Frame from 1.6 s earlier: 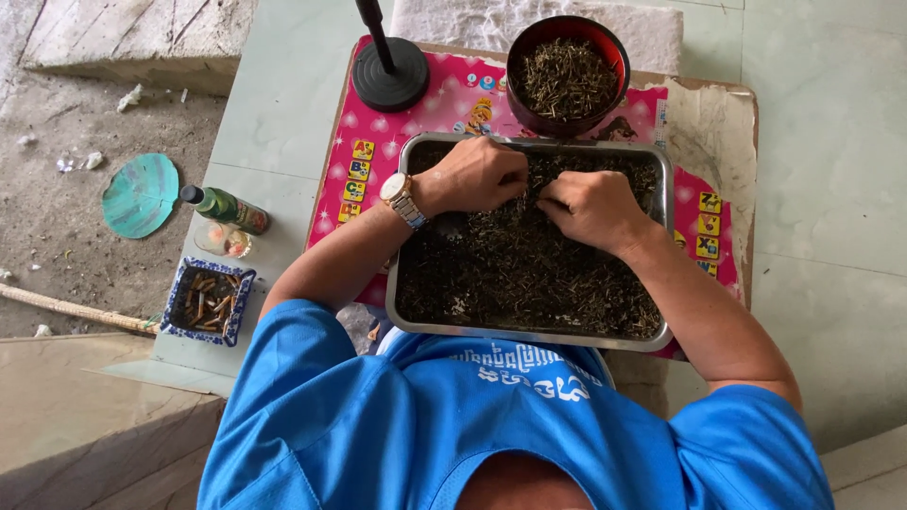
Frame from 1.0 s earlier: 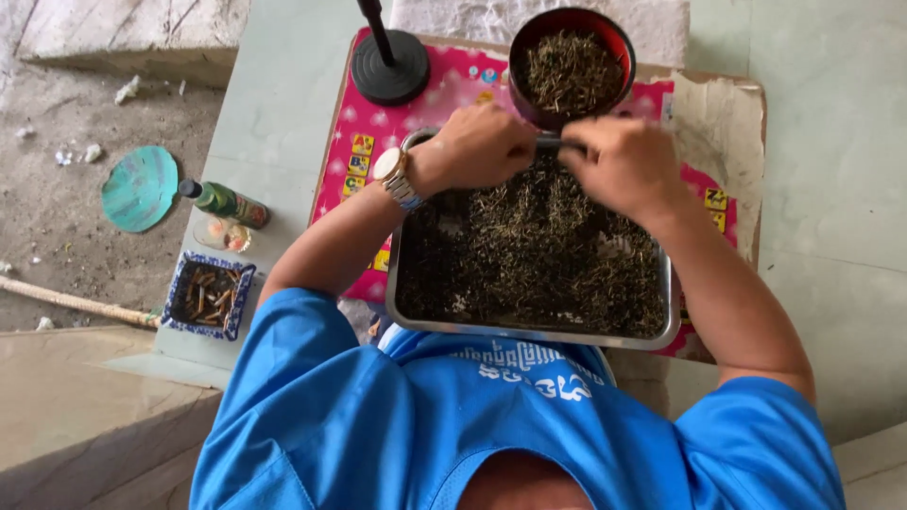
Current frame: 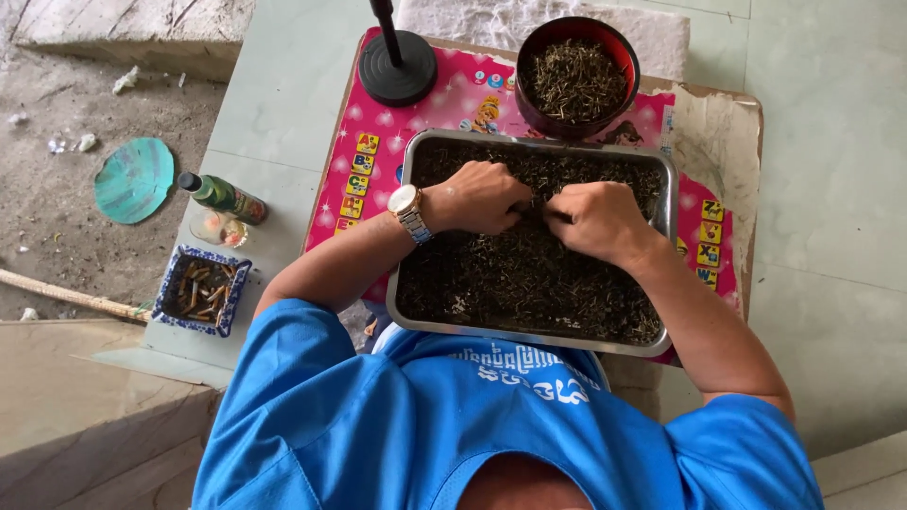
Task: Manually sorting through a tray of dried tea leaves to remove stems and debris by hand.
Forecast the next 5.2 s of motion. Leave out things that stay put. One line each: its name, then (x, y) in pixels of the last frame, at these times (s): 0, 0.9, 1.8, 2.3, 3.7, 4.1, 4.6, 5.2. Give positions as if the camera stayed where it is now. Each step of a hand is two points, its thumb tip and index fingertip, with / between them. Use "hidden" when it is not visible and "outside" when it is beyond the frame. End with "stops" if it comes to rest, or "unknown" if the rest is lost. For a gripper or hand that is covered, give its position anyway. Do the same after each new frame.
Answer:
left hand: (516, 214)/(515, 208) (582, 112)/(577, 118) (528, 205)/(520, 197) (600, 84)/(604, 58) (535, 192)/(513, 192) (564, 116)/(539, 140) (563, 161)/(547, 143) (515, 217)/(511, 202)
right hand: (547, 217)/(554, 216) (544, 221)/(543, 215) (546, 217)/(552, 210) (544, 218)/(544, 214) (581, 101)/(592, 72) (549, 229)/(549, 205) (548, 217)/(550, 214) (551, 175)/(547, 149)

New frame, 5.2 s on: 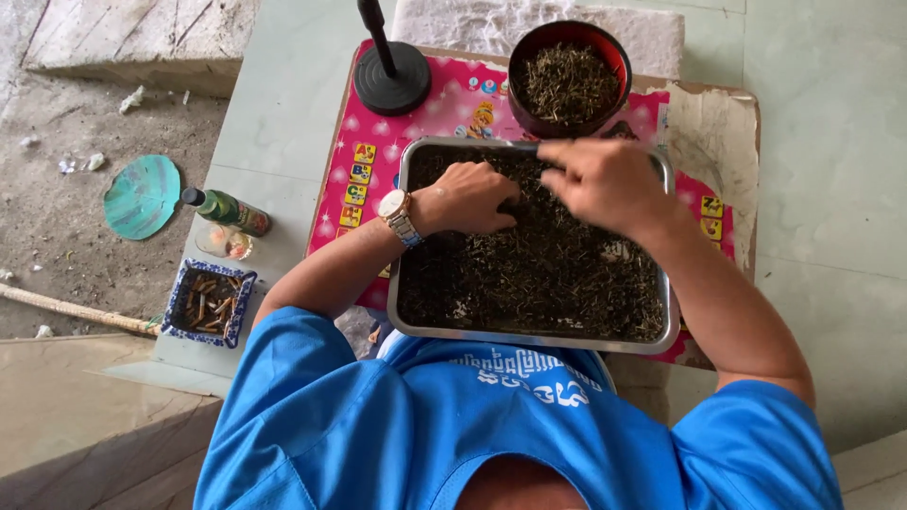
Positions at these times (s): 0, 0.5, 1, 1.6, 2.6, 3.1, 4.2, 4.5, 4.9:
left hand: (512, 221)/(508, 206) (521, 210)/(506, 211) (594, 70)/(580, 79) (509, 214)/(506, 207) (514, 192)/(506, 181) (520, 213)/(518, 203) (530, 195)/(519, 191) (516, 210)/(515, 200) (513, 200)/(506, 199)
right hand: (545, 178)/(540, 153) (545, 230)/(544, 217) (536, 225)/(535, 210) (543, 217)/(548, 214) (565, 169)/(567, 154) (539, 214)/(538, 206) (542, 209)/(548, 205) (542, 208)/(547, 204) (576, 114)/(582, 118)

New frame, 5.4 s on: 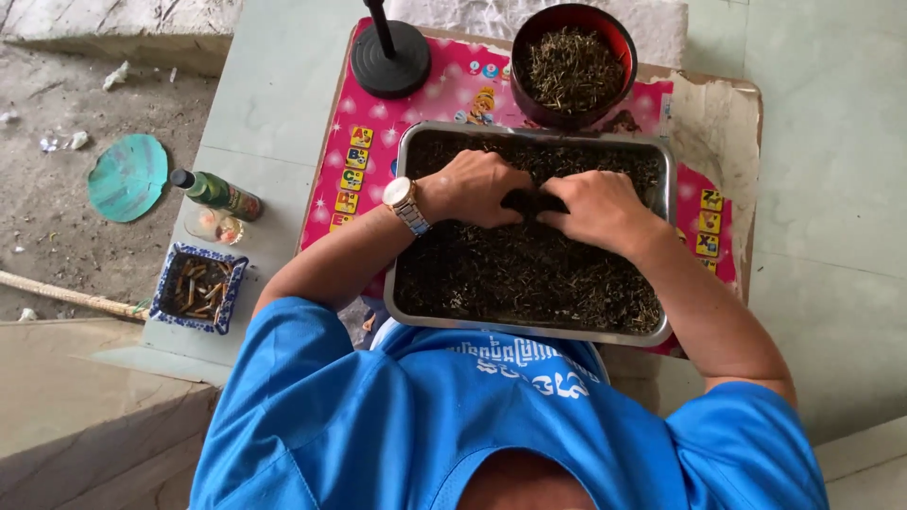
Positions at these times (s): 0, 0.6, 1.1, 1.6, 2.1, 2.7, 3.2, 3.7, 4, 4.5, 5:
left hand: (515, 215)/(522, 195) (519, 201)/(514, 192) (532, 166)/(520, 165) (542, 102)/(530, 129) (506, 187)/(499, 179) (512, 205)/(513, 201) (522, 178)/(515, 179) (510, 258)/(531, 209) (513, 244)/(520, 184) (456, 300)/(502, 207) (513, 236)/(541, 171)
right hand: (540, 214)/(551, 196) (537, 202)/(543, 196) (538, 205)/(542, 198) (541, 205)/(543, 203) (578, 90)/(577, 62) (557, 194)/(545, 192) (533, 209)/(544, 188) (548, 191)/(550, 186) (548, 230)/(566, 173) (579, 321)/(566, 212) (557, 232)/(545, 171)

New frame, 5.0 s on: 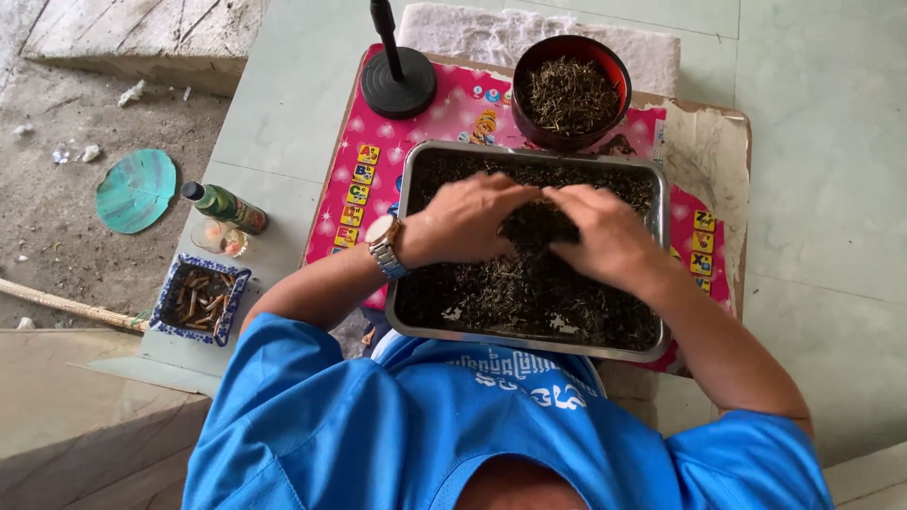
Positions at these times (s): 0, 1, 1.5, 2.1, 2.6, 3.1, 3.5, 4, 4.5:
left hand: (513, 252)/(541, 191) (529, 207)/(522, 198) (518, 213)/(517, 203) (523, 203)/(513, 193) (524, 205)/(516, 194) (528, 189)/(523, 187) (590, 97)/(585, 105) (524, 212)/(523, 192) (526, 203)/(521, 193)
right hand: (555, 249)/(544, 191) (546, 220)/(549, 218) (545, 222)/(547, 219) (549, 211)/(556, 210) (553, 211)/(558, 213) (558, 135)/(564, 126) (547, 242)/(554, 217) (547, 220)/(557, 205) (551, 218)/(555, 213)

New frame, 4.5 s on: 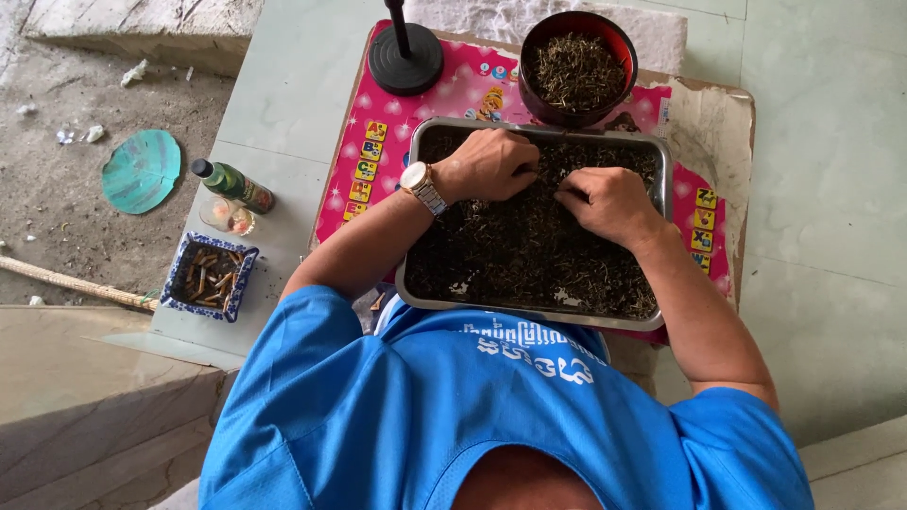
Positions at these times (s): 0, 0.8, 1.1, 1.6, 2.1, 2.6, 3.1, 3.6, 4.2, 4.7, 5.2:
left hand: (533, 179)/(527, 169) (593, 88)/(593, 64) (524, 184)/(526, 163) (524, 174)/(520, 165) (528, 178)/(515, 170) (538, 159)/(528, 160) (584, 53)/(572, 81) (498, 182)/(485, 158) (540, 211)/(550, 194) (521, 215)/(520, 210) (524, 201)/(516, 190)
right hand: (557, 194)/(561, 189) (548, 203)/(558, 180) (562, 196)/(565, 190) (557, 195)/(558, 191) (590, 128)/(592, 135) (556, 186)/(566, 160) (563, 193)/(565, 187) (560, 185)/(585, 164) (553, 198)/(553, 191) (555, 204)/(553, 199) (562, 190)/(570, 191)

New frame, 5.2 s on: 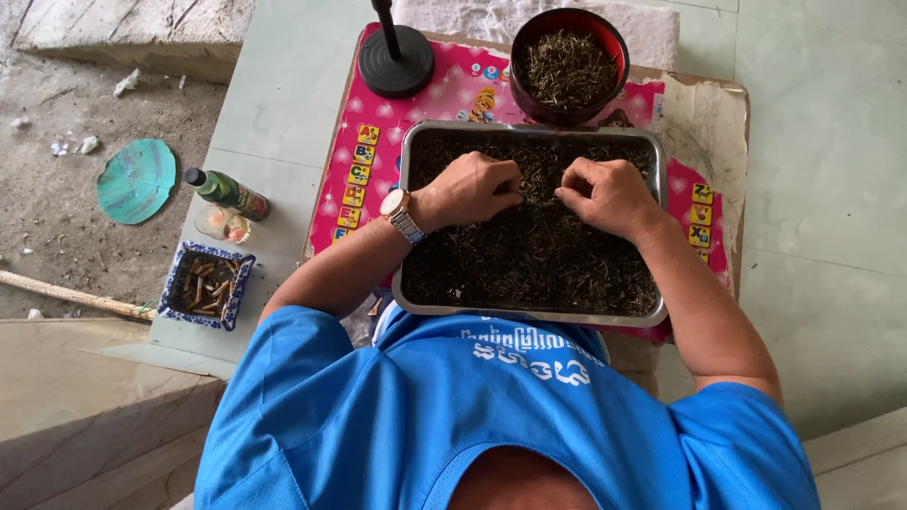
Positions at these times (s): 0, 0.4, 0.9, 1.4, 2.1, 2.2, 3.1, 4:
left hand: (519, 199)/(511, 189) (517, 193)/(510, 188) (522, 187)/(512, 185) (520, 177)/(517, 176) (515, 193)/(509, 187) (516, 192)/(509, 186) (503, 168)/(502, 156) (499, 212)/(530, 182)
right hand: (557, 188)/(566, 188) (556, 204)/(558, 195) (555, 190)/(555, 191) (598, 46)/(596, 36) (550, 193)/(554, 190) (551, 186)/(555, 186) (573, 159)/(576, 162) (547, 234)/(558, 205)

